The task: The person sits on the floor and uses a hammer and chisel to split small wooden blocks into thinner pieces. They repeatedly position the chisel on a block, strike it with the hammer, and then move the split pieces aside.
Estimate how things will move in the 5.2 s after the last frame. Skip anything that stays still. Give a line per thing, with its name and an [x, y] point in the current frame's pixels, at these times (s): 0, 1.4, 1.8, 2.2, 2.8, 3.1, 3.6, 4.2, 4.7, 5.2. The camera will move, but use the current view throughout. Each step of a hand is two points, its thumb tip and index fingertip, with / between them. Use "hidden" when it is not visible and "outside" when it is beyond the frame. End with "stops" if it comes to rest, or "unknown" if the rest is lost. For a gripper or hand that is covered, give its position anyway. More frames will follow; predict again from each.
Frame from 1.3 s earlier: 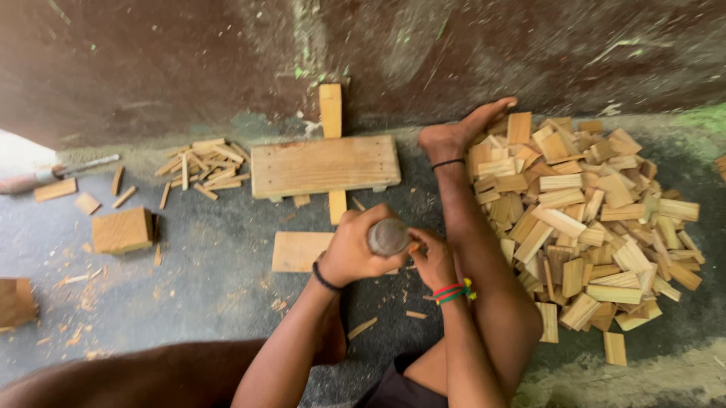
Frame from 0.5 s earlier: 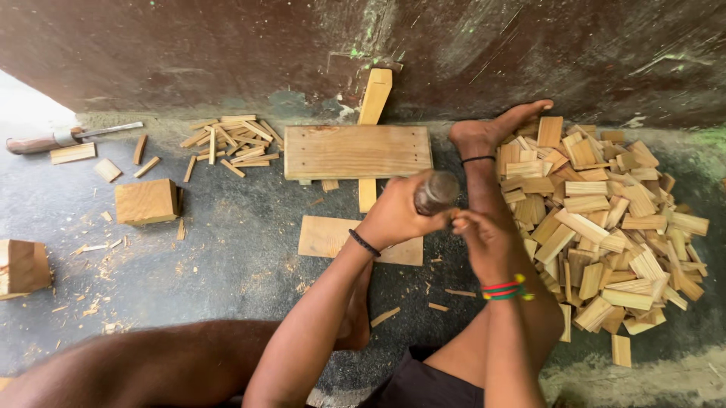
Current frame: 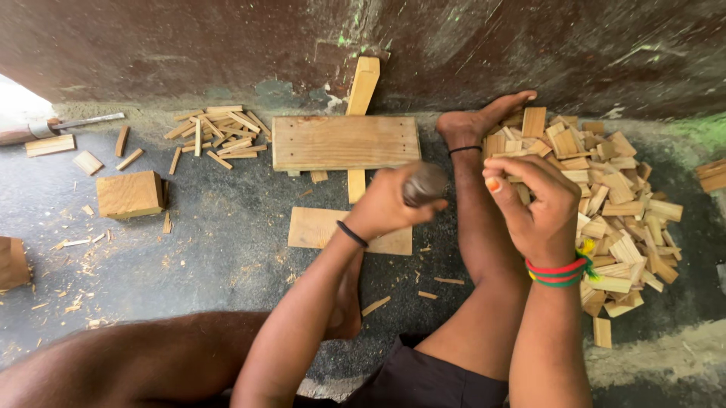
wide chisel with round wooden handle: [422, 188] [398, 195] [417, 191] [423, 203] [431, 220] [430, 215] [429, 213] [448, 207] [440, 207] [431, 230]
left hand: [440, 211]/[437, 185] [417, 211]/[419, 170] [436, 215]/[429, 192] [426, 239]/[428, 205] [445, 240]/[446, 199] [444, 237]/[442, 204] [444, 232]/[436, 200] [453, 230]/[449, 204] [441, 231]/[435, 207] [439, 245]/[439, 219]
right hand: [491, 172]/[496, 160] [334, 134]/[389, 159] [454, 74]/[465, 98] [350, 179]/[389, 194] [410, 165]/[406, 188] [404, 153]/[408, 182] [400, 148]/[411, 172] [449, 141]/[466, 137] [381, 158]/[423, 169] [403, 156]/[408, 168]

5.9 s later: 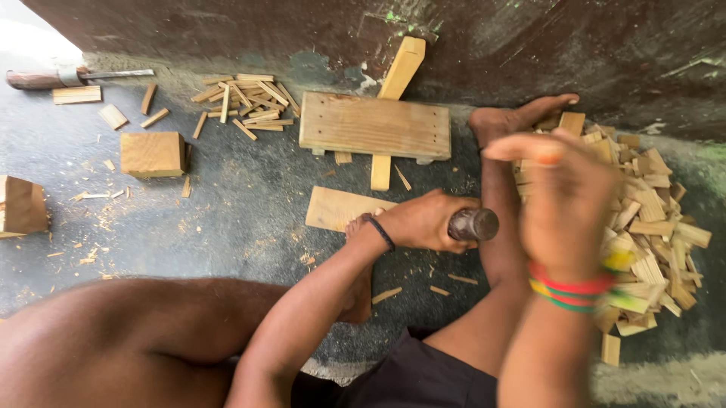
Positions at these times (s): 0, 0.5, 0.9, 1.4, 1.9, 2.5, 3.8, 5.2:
wide chisel with round wooden handle: [468, 224] [461, 226] [474, 221] [455, 167] [472, 190] [429, 194] [466, 212] [418, 201]
left hand: [468, 245]/[475, 218] [462, 251]/[469, 225] [472, 243]/[479, 217] [459, 200]/[463, 176] [475, 218]/[479, 190] [447, 228]/[449, 200] [465, 234]/[472, 203] [438, 224]/[442, 193]
right hand: [533, 139]/[494, 142] [481, 158]/[461, 164] [509, 173]/[485, 173] [489, 161]/[482, 151] [549, 129]/[538, 134] [409, 141]/[416, 160] [531, 122]/[499, 130] [380, 120]/[387, 161]

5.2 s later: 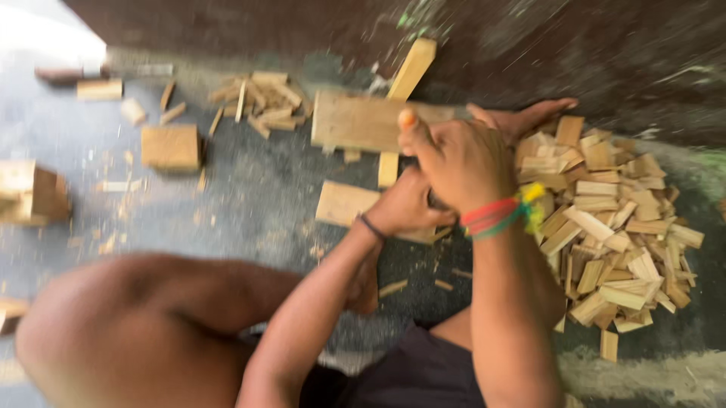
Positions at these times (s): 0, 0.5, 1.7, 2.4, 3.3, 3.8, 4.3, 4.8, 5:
wide chisel with round wooden handle: [438, 199] [461, 209] [434, 181] [349, 151] [348, 150] [367, 161] [384, 166] [390, 170] [388, 172]
small wooden piece: [446, 215] [446, 215] [446, 215] [430, 208] [443, 218] stops
left hand: [456, 222]/[461, 192] [459, 230]/[462, 201] [457, 195]/[443, 176] [367, 167]/[356, 144] [369, 164]/[357, 147] [390, 175]/[375, 159] [405, 182]/[388, 163] [409, 188]/[393, 167] [406, 188]/[391, 169]
right hand: [412, 116]/[413, 157] [449, 120]/[461, 141] [479, 221]/[461, 213] [423, 217]/[427, 213] [405, 166]/[397, 156] [407, 215]/[401, 204] [450, 212]/[454, 209] [440, 212]/[442, 207] [419, 232]/[417, 215]

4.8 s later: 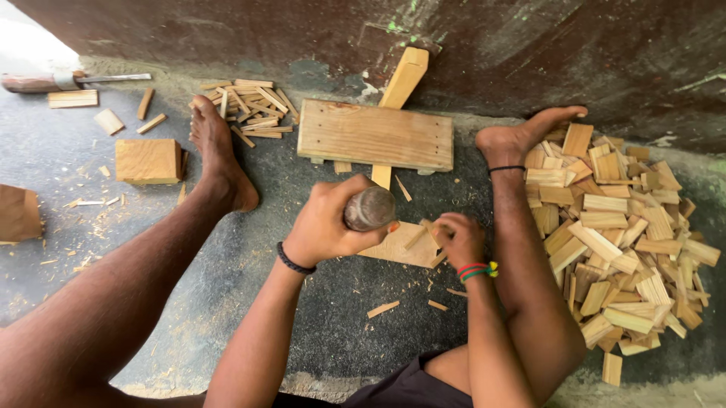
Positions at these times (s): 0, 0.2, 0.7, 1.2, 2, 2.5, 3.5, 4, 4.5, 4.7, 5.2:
wide chisel with round wooden handle: [369, 211] [367, 213] [294, 182] [277, 165] [364, 215] [403, 266] [415, 232] stops
small wooden piece: [438, 234] [438, 234] [438, 234] [438, 234] [430, 228] [407, 222] [408, 226] hidden hidden hidden hidden
left hand: [391, 230]/[373, 207] [387, 231]/[370, 209] [328, 190]/[304, 185] [309, 176]/[286, 166] [393, 232]/[368, 211] [439, 290]/[417, 263] [438, 257]/[422, 228] [427, 251]/[412, 223] [423, 250]/[417, 221] stops
right hand: [435, 231]/[437, 225] [413, 252]/[410, 234] [376, 220]/[384, 219] [438, 151]/[440, 146] [426, 240]/[436, 237] [408, 236]/[414, 229] [391, 247]/[395, 253] [375, 234]/[375, 221] [371, 238]/[369, 226] stops

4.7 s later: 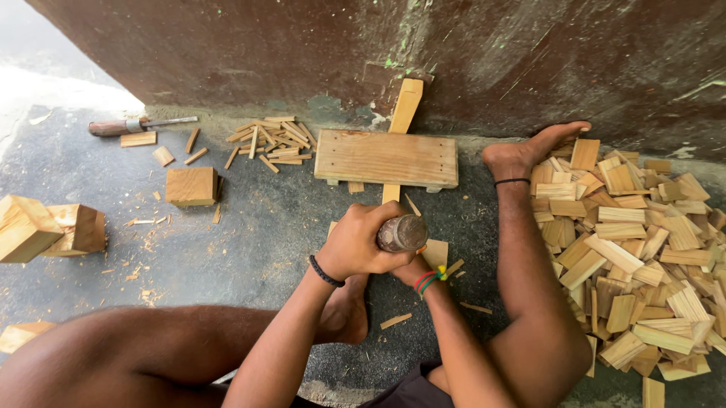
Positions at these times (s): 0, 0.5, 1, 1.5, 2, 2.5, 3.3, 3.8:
wide chisel with round wooden handle: [402, 235] [397, 230] [408, 231] [420, 225] [421, 211] [446, 225] [435, 235] [428, 240]
left hand: [411, 248]/[403, 221] [409, 247]/[404, 221] [416, 249]/[412, 221] [438, 248]/[428, 226] [430, 233]/[425, 208] [443, 249]/[444, 219] [434, 256]/[440, 228] [433, 259]/[434, 230]
right hand: [383, 256]/[381, 240] [384, 254]/[384, 243] [387, 252]/[389, 239] [436, 246]/[435, 240] [458, 229]/[453, 224] [386, 154]/[413, 171] [374, 185]/[405, 217] [442, 156]/[426, 158]

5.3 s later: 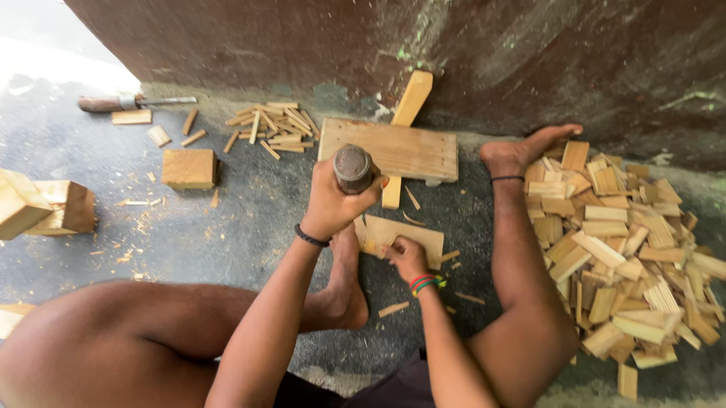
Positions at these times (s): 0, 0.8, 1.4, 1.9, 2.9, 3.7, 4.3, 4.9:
wide chisel with round wooden handle: [353, 170] [282, 156] [313, 160] [327, 172] [302, 166] [344, 185] [333, 183] [353, 199]
small wooden piece: [386, 252] [357, 148] hidden hidden hidden hidden hidden hidden
small flat wooden block: hidden hidden hidden hidden hidden [542, 232] [543, 224] [426, 209]
left hand: [384, 182]/[369, 178] [317, 160]/[300, 157] [342, 166]/[320, 161] [357, 180]/[333, 173] [337, 172]/[319, 166] [369, 197]/[356, 179] [366, 194]/[352, 178] [393, 218]/[378, 203]
right hand: [382, 249]/[386, 250] [367, 141]/[387, 153] [453, 267]/[451, 252] [443, 262]/[443, 262] [452, 146]/[451, 134] [549, 223]/[553, 226] [545, 222]/[550, 229] [436, 217]/[432, 211]

